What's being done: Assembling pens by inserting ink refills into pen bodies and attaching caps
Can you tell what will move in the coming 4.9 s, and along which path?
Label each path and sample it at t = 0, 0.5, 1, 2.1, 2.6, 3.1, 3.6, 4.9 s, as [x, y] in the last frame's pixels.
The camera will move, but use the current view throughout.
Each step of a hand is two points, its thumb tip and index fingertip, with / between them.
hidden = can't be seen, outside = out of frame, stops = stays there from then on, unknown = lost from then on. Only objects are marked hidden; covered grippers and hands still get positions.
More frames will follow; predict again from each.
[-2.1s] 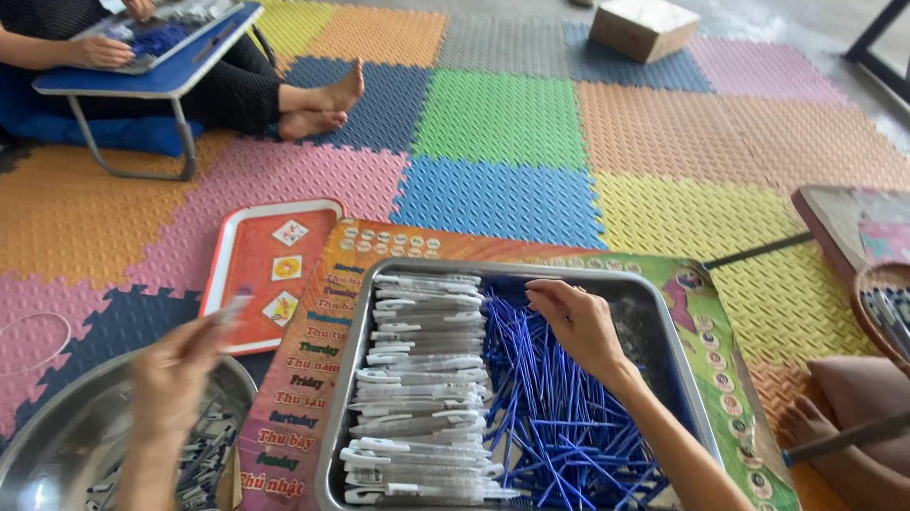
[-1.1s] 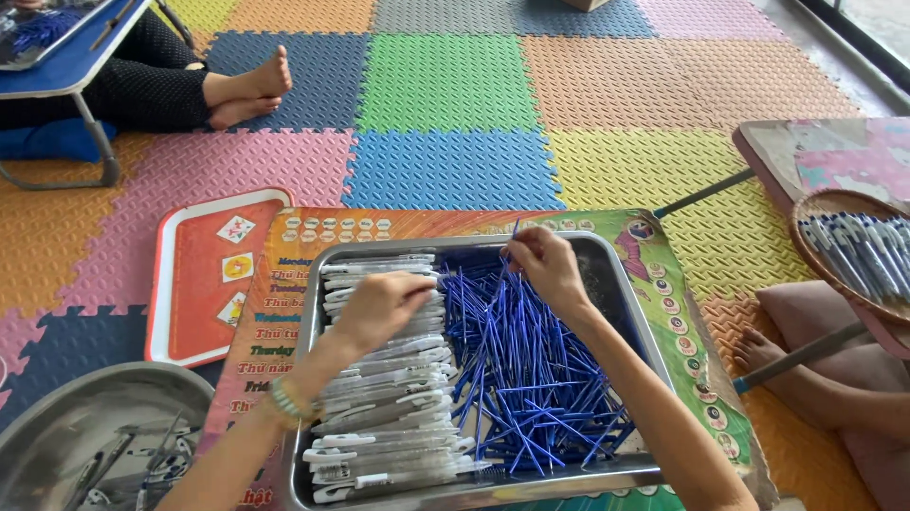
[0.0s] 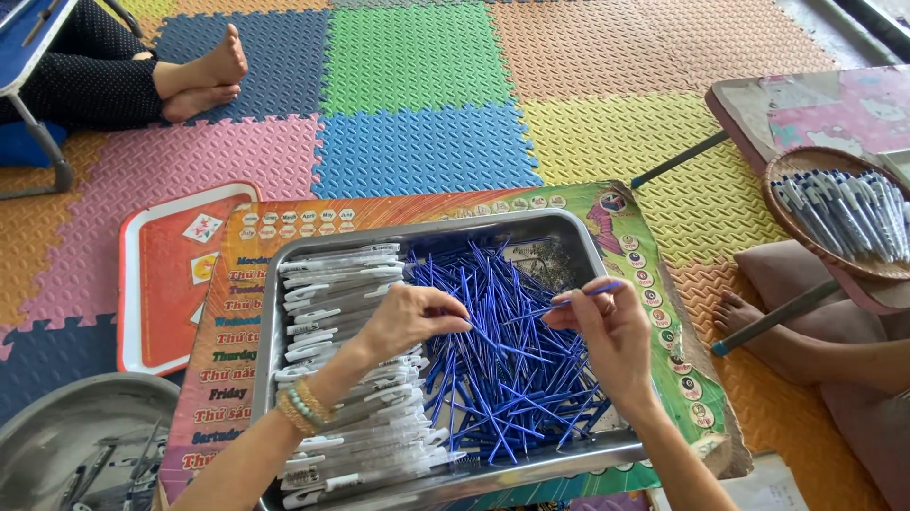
blue ink refill: [572, 299] [554, 312] [573, 323] [572, 325] [552, 323] [547, 315] [537, 313] [526, 272]
white and clear pen barrel: hidden hidden hidden hidden hidden hidden [362, 308] [420, 299]
left hand: [468, 332]/[468, 326] [495, 362]/[493, 358] [491, 357]/[489, 353] [484, 341]/[485, 332] [487, 348]/[487, 333] [376, 338]/[370, 321] [366, 328]/[366, 314] [416, 337]/[409, 317]
right hand: [581, 298]/[586, 290] [568, 308]/[574, 294] [589, 316]/[595, 307] [595, 322]/[606, 318] [548, 324]/[549, 322] [545, 317]/[547, 313] [535, 314]/[534, 311] [500, 277]/[507, 271]

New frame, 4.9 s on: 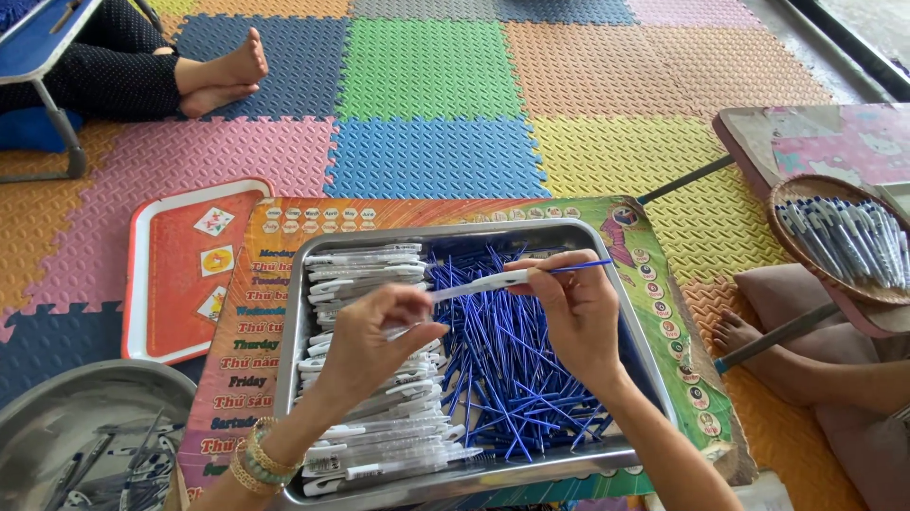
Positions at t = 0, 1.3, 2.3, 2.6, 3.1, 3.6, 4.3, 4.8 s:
white and clear pen barrel: [448, 294] [463, 300] [478, 313] [469, 316] [469, 327] [464, 328] [458, 319] [461, 320]
dark blue pen plunger: hidden [499, 304] [536, 298] [527, 299] [527, 306] [519, 311] [501, 303] [510, 295]
left hand: [443, 330]/[437, 311] [470, 320]/[475, 291] [486, 330]/[502, 295] [475, 332]/[493, 297] [475, 342]/[497, 306] [478, 341]/[496, 307] [467, 331]/[482, 303] [465, 329]/[482, 300]
right hand: [533, 275]/[538, 270] [506, 303]/[513, 277] [562, 288]/[556, 282] [556, 292]/[547, 276] [539, 297]/[533, 283] [531, 308]/[528, 298] [506, 308]/[495, 288] [505, 296]/[500, 294]

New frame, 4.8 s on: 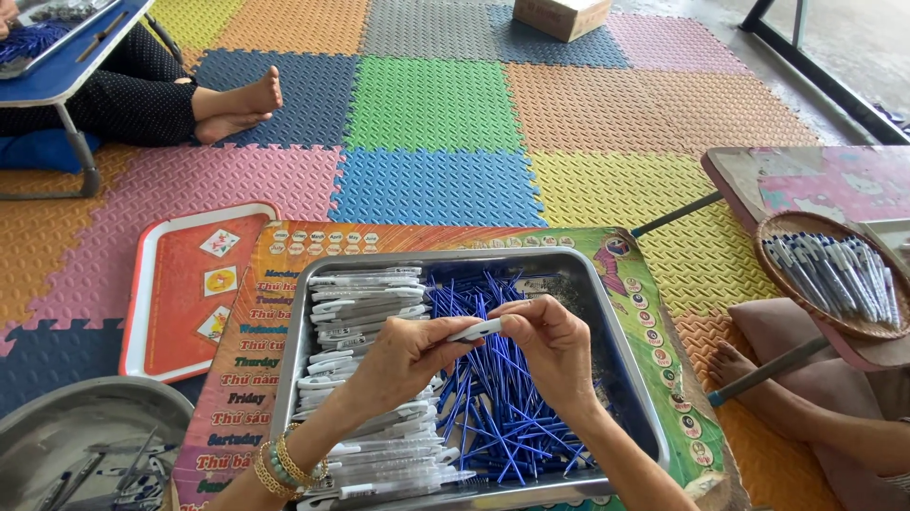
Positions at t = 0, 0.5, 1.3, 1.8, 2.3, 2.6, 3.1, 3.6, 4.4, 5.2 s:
white and clear pen barrel: [461, 336] [453, 332] [452, 338] [449, 341] [446, 333] [205, 327] hidden hidden hidden hidden
dark blue pen plunger: [507, 314] [516, 306] [507, 313] [495, 324] [474, 318] hidden hidden hidden hidden hidden
small metal spring: hidden hidden hidden hidden hidden hidden hidden hidden [509, 299] [487, 333]
left hand: [464, 346]/[481, 318] [459, 343]/[473, 314] [457, 348]/[477, 312] [458, 350]/[477, 316] [444, 346]/[462, 311] [210, 344]/[222, 314] [130, 394]/[91, 358] [425, 313]/[431, 290] [501, 317]/[513, 296] [483, 339]/[497, 305]
right hand: [502, 314]/[498, 313] [549, 288]/[539, 295] [532, 303]/[524, 291] [510, 316]/[511, 307] [486, 327]/[476, 300] [560, 297]/[556, 279] [560, 315]/[559, 314] [561, 306]/[557, 298] [513, 328]/[512, 309] [491, 337]/[495, 323]

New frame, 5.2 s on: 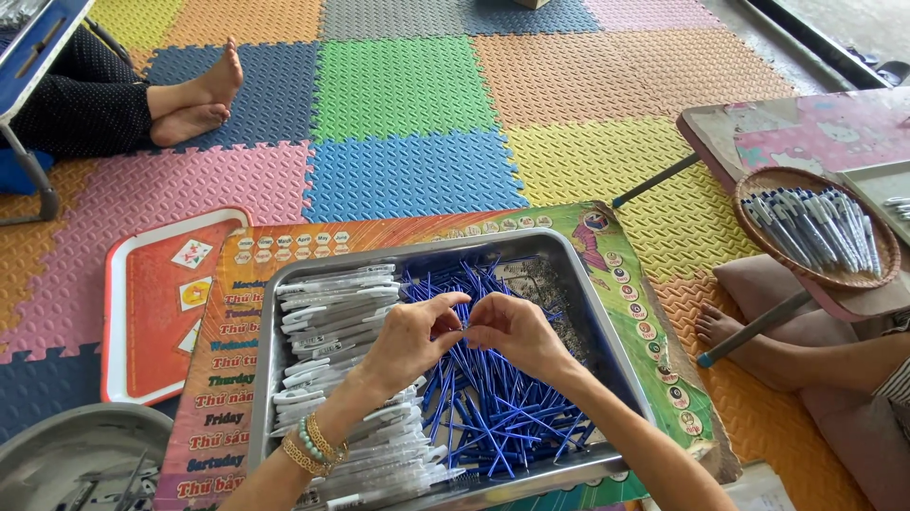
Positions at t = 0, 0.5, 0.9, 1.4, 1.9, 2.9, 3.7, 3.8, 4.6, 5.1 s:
small metal spring: [464, 331] [451, 340] [437, 343] [437, 332] [444, 329] [446, 327] [441, 322] [445, 319] [451, 305] [456, 295]
blue ink refill: hidden hidden hidden hidden hidden [490, 298] [481, 302] [485, 299] [487, 287] [497, 280]
white and clear pen barrel: hidden hidden hidden hidden hidden hidden hidden hidden [374, 320] [403, 323]
left hand: [461, 337]/[471, 301] [448, 342]/[465, 306] [445, 341]/[459, 303] [434, 346]/[443, 331] [435, 340]/[445, 323] [437, 339]/[447, 325] [432, 331]/[443, 312] [405, 323]/[410, 302] [369, 330]/[378, 318] [399, 333]/[407, 319]
right hand: [469, 334]/[472, 319] [454, 343]/[461, 332] [450, 345]/[457, 333] [452, 355]/[455, 337] [497, 299]/[509, 305] [518, 277]/[502, 279] [494, 292]/[483, 289] [499, 290]/[489, 286] [493, 281]/[486, 274] [502, 276]/[494, 270]

